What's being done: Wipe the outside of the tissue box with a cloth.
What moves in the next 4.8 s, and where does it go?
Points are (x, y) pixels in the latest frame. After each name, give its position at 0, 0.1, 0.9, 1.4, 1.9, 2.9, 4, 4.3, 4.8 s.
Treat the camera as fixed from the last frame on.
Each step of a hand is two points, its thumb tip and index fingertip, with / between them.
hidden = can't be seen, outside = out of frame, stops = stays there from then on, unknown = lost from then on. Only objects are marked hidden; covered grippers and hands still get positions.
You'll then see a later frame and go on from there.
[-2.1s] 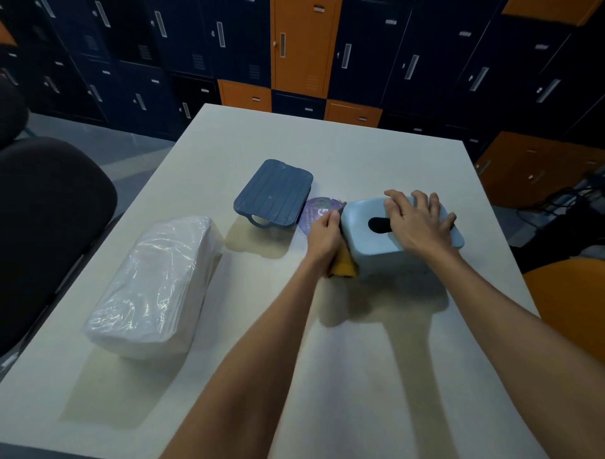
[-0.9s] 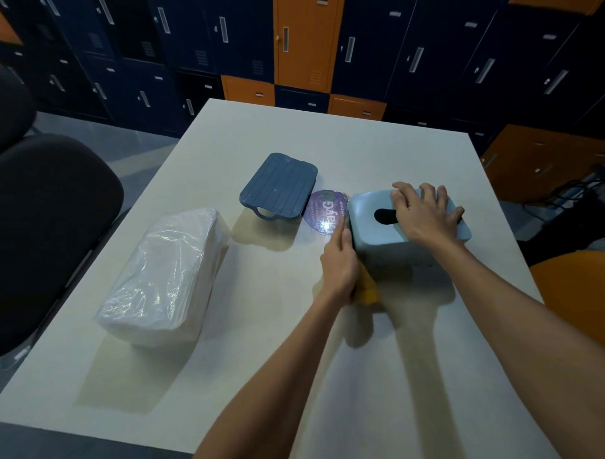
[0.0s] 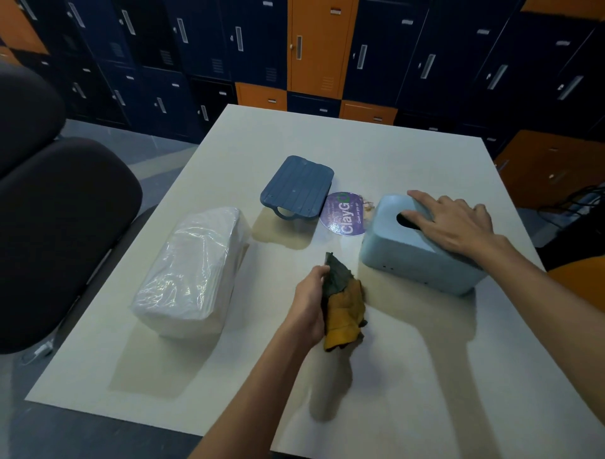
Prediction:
yellow and dark green cloth: (342, 305) (339, 285) (388, 278) (379, 275) (402, 253) (405, 278) (399, 258) (413, 285) (417, 266)
left hand: (331, 270)/(347, 279) (325, 256)/(337, 259) (364, 242)/(364, 227) (360, 241)/(365, 215) (392, 252)/(391, 216) (391, 258)/(388, 230) (384, 221)/(377, 208) (397, 256)/(384, 237) (403, 247)/(390, 223)
right hand: (407, 208)/(412, 192) (415, 202)/(423, 189) (424, 207)/(436, 196) (425, 208)/(437, 196) (425, 207)/(437, 196) (431, 207)/(446, 196) stops

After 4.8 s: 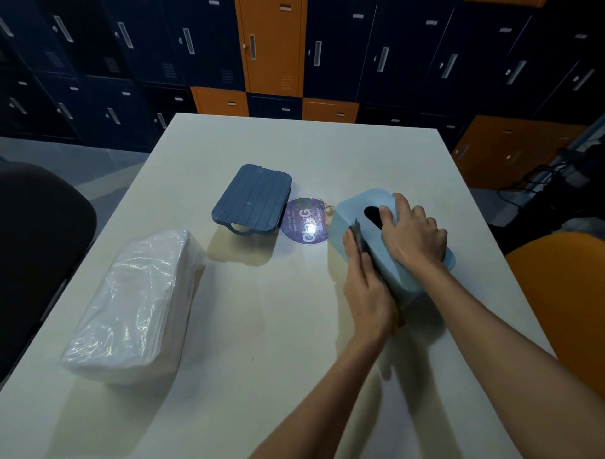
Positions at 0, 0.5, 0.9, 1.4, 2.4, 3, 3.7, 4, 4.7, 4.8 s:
yellow and dark green cloth: (377, 273) (374, 275) (368, 276) (373, 301) (370, 274) (378, 304) (368, 307) (383, 288) (304, 256) (311, 246)
left hand: (362, 254)/(347, 230) (347, 235)/(338, 211) (339, 230)/(332, 210) (347, 263)/(341, 240) (339, 232)/(336, 212) (349, 262)/(349, 242) (341, 263)/(340, 241) (360, 261)/(349, 239) (277, 226)/(305, 228) (294, 214)/(317, 225)
right hand: (386, 208)/(399, 194) (387, 208)/(399, 195) (386, 207)/(399, 193) (387, 207)/(399, 194) (387, 206)/(401, 193) (388, 206)/(401, 193) (388, 207)/(401, 194) (387, 207)/(403, 194) (390, 200)/(407, 186) (382, 208)/(389, 187)

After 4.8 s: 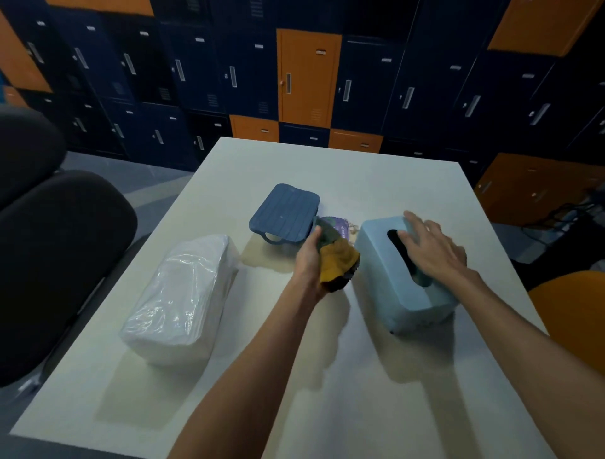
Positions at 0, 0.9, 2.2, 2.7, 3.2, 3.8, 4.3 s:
yellow and dark green cloth: (337, 257) (364, 286) (369, 303) (366, 303) (363, 341) (355, 336) (356, 299)
left hand: (324, 227)/(343, 239) (359, 255)/(368, 237) (361, 264)/(368, 255) (360, 263)/(367, 257) (361, 296)/(369, 281) (358, 292)/(368, 277) (353, 266)/(360, 260)
right hand: (404, 228)/(411, 210) (408, 228)/(421, 213) (409, 227)/(424, 213) (408, 229)/(422, 213) (409, 229)/(422, 213) (409, 227)/(424, 212) (401, 233)/(403, 216)

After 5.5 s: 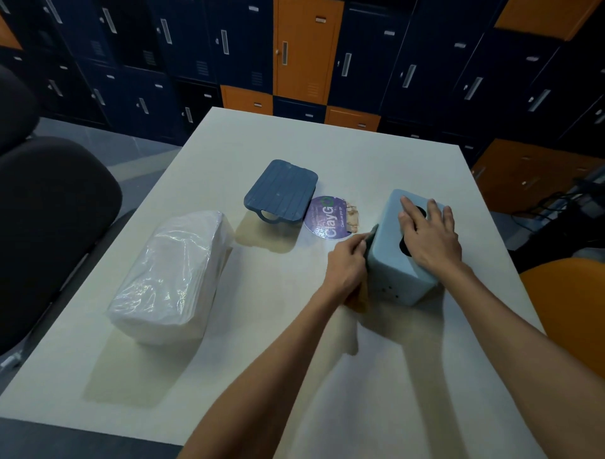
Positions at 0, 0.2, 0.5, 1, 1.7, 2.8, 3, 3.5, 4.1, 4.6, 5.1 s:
light blue tissue box: (405, 246) (407, 245) (405, 246) (403, 248) (403, 247) (407, 246) (405, 245) (396, 253) (421, 251) stops
yellow and dark green cloth: (361, 289) (379, 292) (376, 315) (377, 324) (347, 305) (375, 286) (357, 276) (327, 276) (360, 270) (367, 282) (368, 294)
left hand: (362, 240)/(372, 229) (371, 260)/(378, 237) (359, 278)/(362, 254) (358, 283)/(362, 259) (353, 264)/(364, 258) (360, 259)/(372, 232) (348, 302)/(377, 259) (315, 248)/(335, 258) (357, 234)/(369, 227) (358, 245)/(363, 230) (359, 253)/(366, 232)
right hand: (405, 213)/(408, 195) (405, 214)/(407, 196) (404, 214)/(406, 196) (400, 215)/(403, 197) (401, 215)/(402, 196) (405, 213)/(409, 195) (405, 214)/(409, 197) (392, 217)/(386, 198) (406, 217)/(408, 202) stops

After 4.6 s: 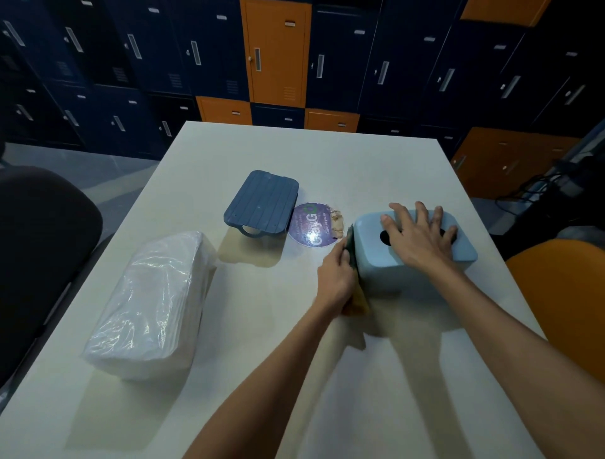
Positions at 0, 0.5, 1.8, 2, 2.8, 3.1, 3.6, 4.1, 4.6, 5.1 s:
yellow and dark green cloth: (356, 289) (359, 301) (368, 294) (377, 307) (339, 286) (361, 286) (369, 285) (381, 306) (393, 320) (322, 286)
left hand: (344, 252)/(348, 235) (346, 260)/(351, 238) (349, 244)/(352, 225) (358, 271)/(357, 247) (320, 252)/(330, 241) (345, 247)/(352, 228) (344, 249)/(351, 236) (354, 269)/(358, 251) (378, 287)/(367, 250) (298, 257)/(304, 244)

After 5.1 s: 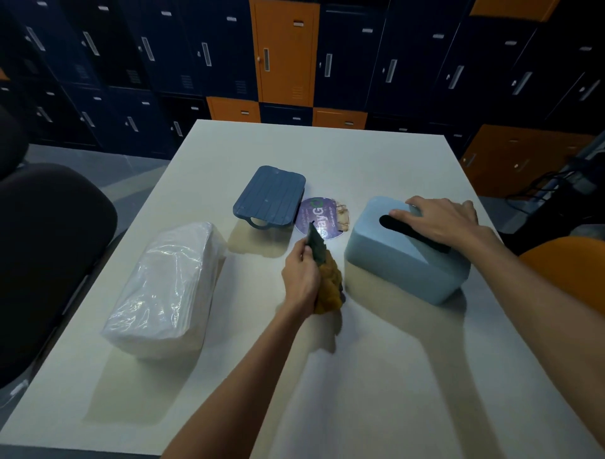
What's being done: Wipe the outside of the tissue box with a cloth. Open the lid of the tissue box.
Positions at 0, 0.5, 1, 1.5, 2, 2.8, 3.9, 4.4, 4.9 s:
light blue tissue box: (408, 249) (408, 244) (408, 238) (405, 238) (406, 235) (405, 241) (405, 241) (405, 241) (399, 220)
yellow and dark green cloth: (326, 274) (368, 256) (376, 248) (380, 267) (401, 270) (388, 345) (461, 367) stops
left hand: (304, 247)/(310, 235) (350, 229)/(351, 203) (358, 225)/(351, 201) (357, 242)/(352, 221) (391, 266)/(383, 238) (392, 316)/(414, 312) (397, 321)/(406, 315) (354, 273)/(360, 275) (370, 221)/(372, 220)
right hand: (393, 206)/(409, 201) (399, 205)/(413, 200) (404, 199)/(422, 198) (402, 200)/(420, 200) (404, 199)/(422, 199) (441, 196)/(446, 183) (455, 253)/(457, 235) (378, 228)/(405, 224) (410, 191)/(415, 203)

